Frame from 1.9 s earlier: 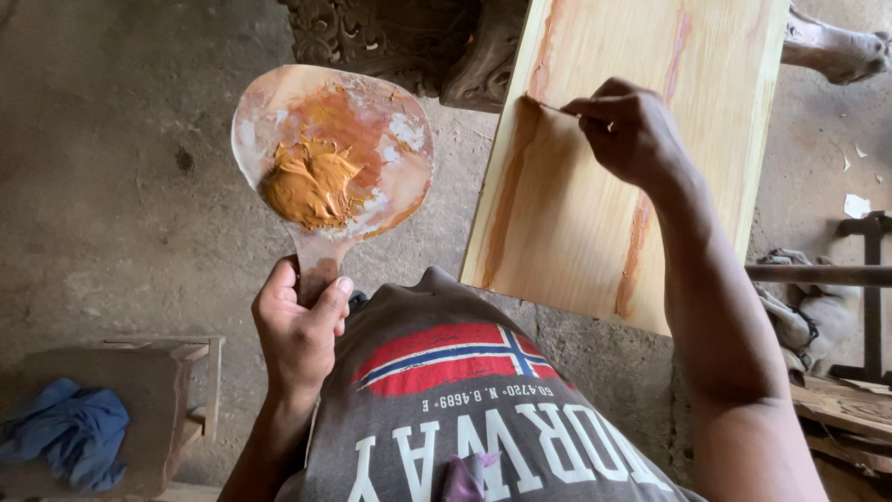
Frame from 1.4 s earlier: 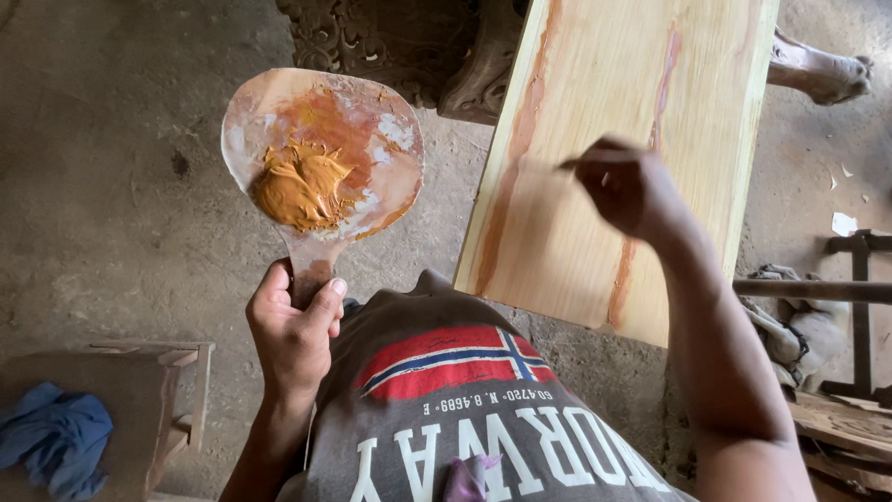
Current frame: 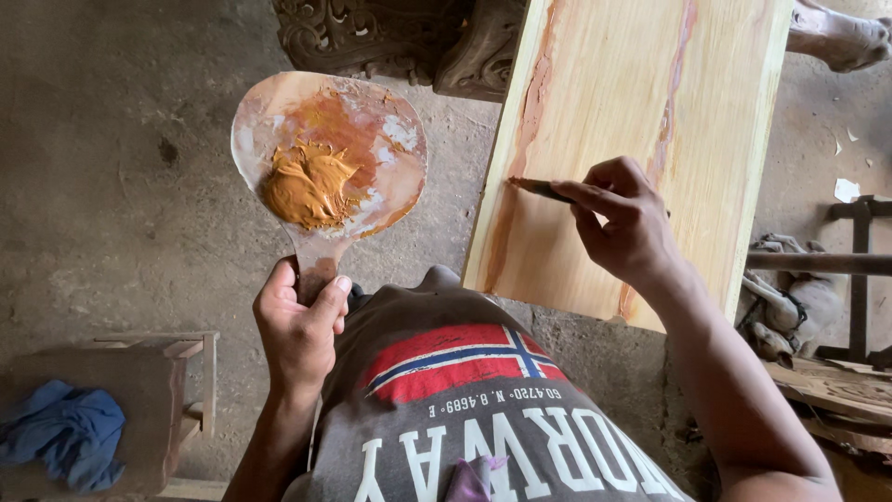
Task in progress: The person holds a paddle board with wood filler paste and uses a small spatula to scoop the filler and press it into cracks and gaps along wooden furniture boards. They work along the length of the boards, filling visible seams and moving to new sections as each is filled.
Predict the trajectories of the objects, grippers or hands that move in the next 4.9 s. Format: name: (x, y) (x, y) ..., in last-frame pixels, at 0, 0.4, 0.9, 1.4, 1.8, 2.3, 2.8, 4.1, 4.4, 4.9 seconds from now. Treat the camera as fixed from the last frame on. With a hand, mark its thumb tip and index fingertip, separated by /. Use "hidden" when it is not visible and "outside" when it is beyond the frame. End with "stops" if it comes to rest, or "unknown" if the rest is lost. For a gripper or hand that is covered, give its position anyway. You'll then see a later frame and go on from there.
round paddle with orange wood filler: (329, 167) (319, 171) (296, 187) (289, 193) (290, 183) (327, 149) (392, 191) (756, 129) (720, 56) outside
small narrow spatula: (551, 191) (572, 84) (587, 4) outside (570, 186) (565, 291) (651, 343) outside outside outside
left hand: (342, 278)/(331, 276) (339, 285)/(323, 287) (326, 299)/(313, 300) (321, 301)/(309, 298) (313, 283)/(302, 286) (311, 237)/(309, 244) (384, 302)/(378, 304) (717, 219)/(699, 214) (698, 176)/(680, 168) (702, 58)/(690, 55)
right hand: (571, 186)/(555, 170) (593, 99)/(576, 89) (615, 19)/outside (624, 10)/outside (587, 191)/(566, 181) (582, 323)/(577, 297) (669, 373)/(672, 353) outside outside outside

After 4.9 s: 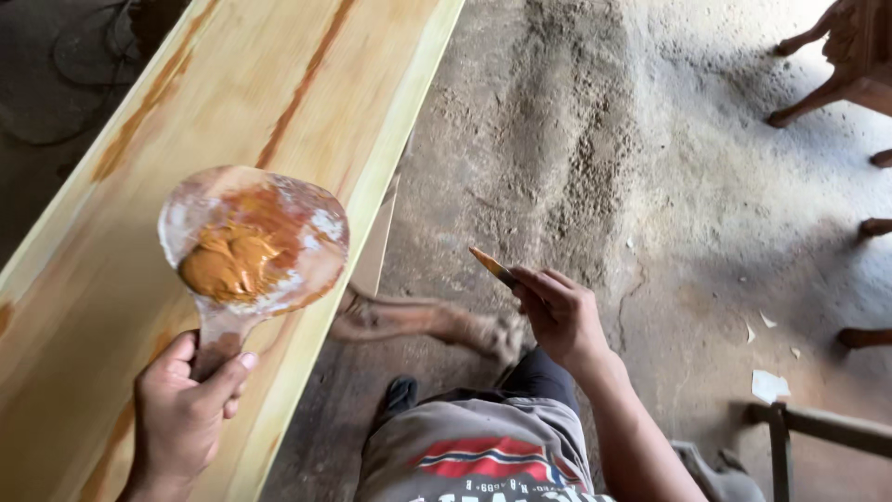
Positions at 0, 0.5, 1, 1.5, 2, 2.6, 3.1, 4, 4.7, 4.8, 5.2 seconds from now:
round paddle with orange wood filler: (251, 250) (436, 171) (505, 79) outside outside outside outside outside stops
small narrow spatula: (507, 278) (676, 202) (632, 50) outside outside outside outside outside outside outside outside
left hand: (248, 357)/(233, 354) (456, 252)/(455, 251) (531, 131)/(515, 133) outside outside outside outside outside outside stops
right hand: (528, 285)/(519, 266) (676, 206)/(665, 197) (661, 58)/(648, 46) outside outside outside outside outside outside outside outside

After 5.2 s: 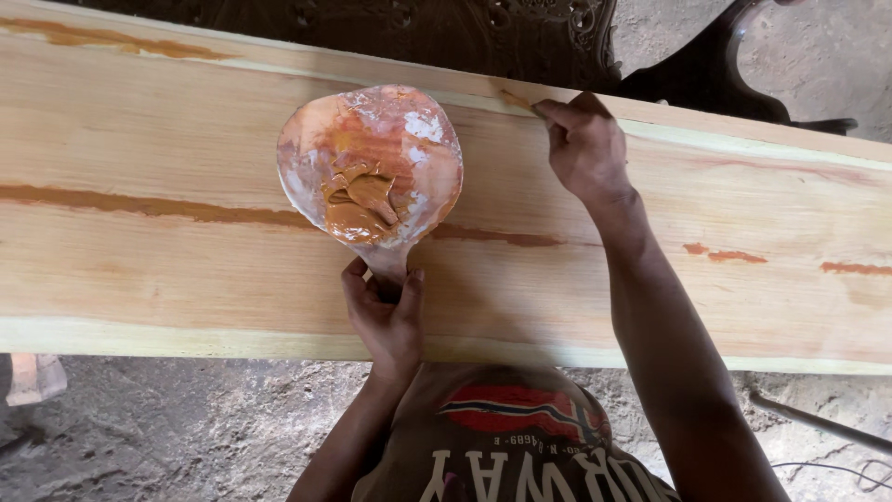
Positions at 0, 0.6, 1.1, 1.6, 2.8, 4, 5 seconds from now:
round paddle with orange wood filler: (371, 174) (375, 175) (378, 174) (373, 174) (352, 175) (383, 168) (382, 168)
small narrow spatula: (538, 110) (516, 109) (529, 109) (514, 104) (529, 110) (597, 197) (632, 225)
left hand: (416, 271)/(380, 255) (419, 273)/(383, 255) (424, 274)/(384, 254) (421, 273)/(384, 254) (412, 271)/(374, 255) (434, 260)/(387, 245) (428, 268)/(387, 248)
right hand: (545, 120)/(528, 106) (542, 110)/(522, 99) (539, 111)/(522, 101) (527, 117)/(509, 102) (530, 117)/(517, 99) (593, 192)/(593, 184) (638, 233)/(638, 220)

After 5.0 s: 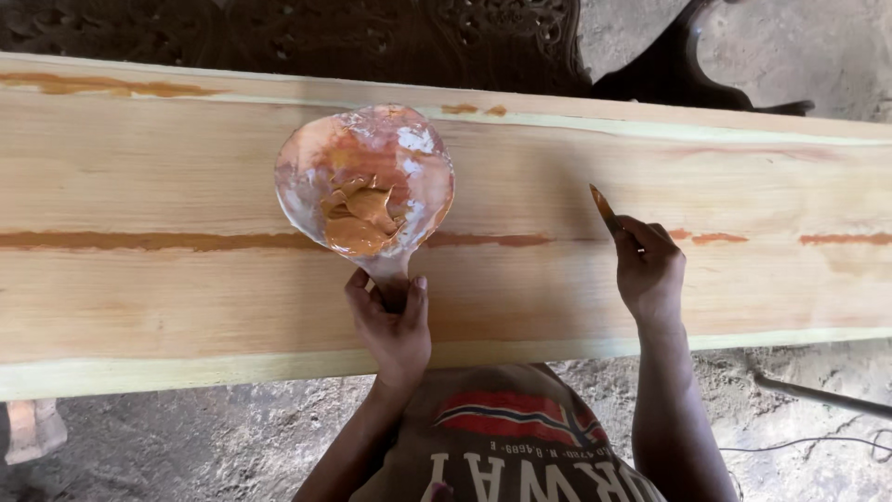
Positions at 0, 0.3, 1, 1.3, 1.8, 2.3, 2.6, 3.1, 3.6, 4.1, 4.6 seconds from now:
small narrow spatula: (612, 222) (601, 191) (533, 130) (534, 124) (574, 149) (582, 121) (613, 119) (618, 131) (615, 144) (568, 142) (595, 140)
right hand: (618, 229)/(617, 216) (611, 199)/(608, 181) (549, 134)/(534, 119) (556, 133)/(541, 119) (586, 142)/(570, 140) (610, 126)/(598, 123) (618, 117)/(603, 118) (622, 138)/(607, 134) (612, 154)/(598, 143) (590, 154)/(572, 121) (603, 144)/(594, 124)

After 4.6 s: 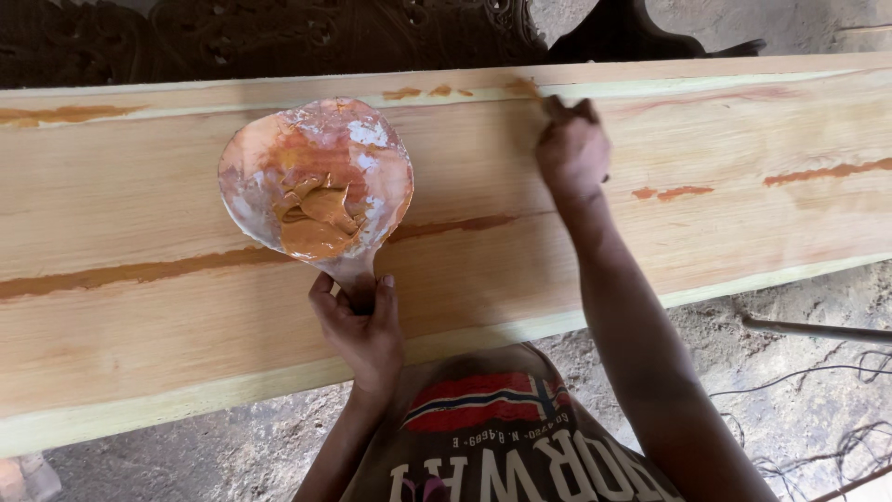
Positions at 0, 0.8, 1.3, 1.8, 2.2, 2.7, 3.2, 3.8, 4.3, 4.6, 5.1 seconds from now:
small narrow spatula: (551, 107) (580, 92) (597, 100) (540, 118) (546, 116) (591, 106) (599, 107) (585, 92) (602, 102) (604, 108) (548, 114)
right hand: (560, 110)/(547, 91) (589, 97)/(572, 95) (599, 108)/(587, 102) (565, 130)/(553, 112) (566, 117)/(552, 105) (581, 107)/(571, 96) (593, 107)/(583, 93) (597, 91)/(581, 89) (617, 97)/(603, 89) (603, 119)/(613, 122) (571, 125)/(555, 106)

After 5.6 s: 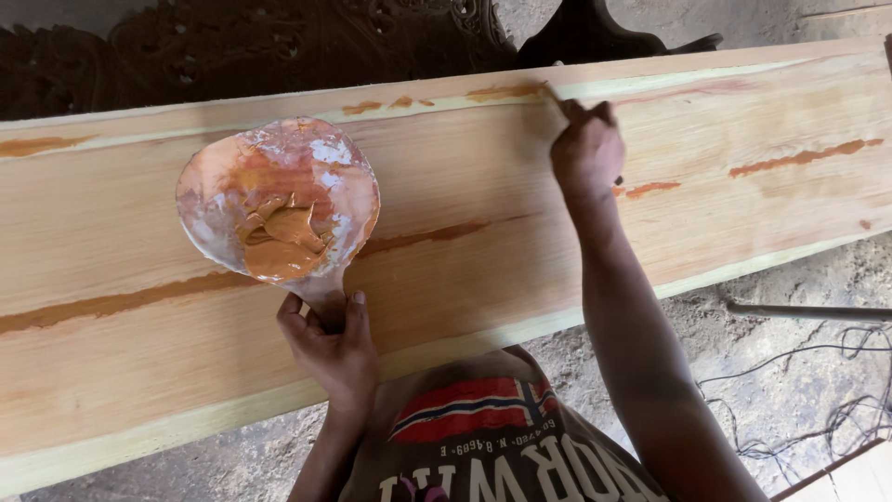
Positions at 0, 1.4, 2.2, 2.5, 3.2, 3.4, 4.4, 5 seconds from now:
small narrow spatula: (566, 107) (558, 120) (562, 105) (560, 111) (550, 118) (469, 123) (558, 95) (549, 116)
right hand: (562, 121)/(550, 112) (568, 126)/(554, 112) (550, 116)/(544, 102) (557, 126)/(545, 108) (545, 124)/(537, 101) (496, 135)/(489, 112) (573, 107)/(558, 99) (575, 122)/(562, 107)

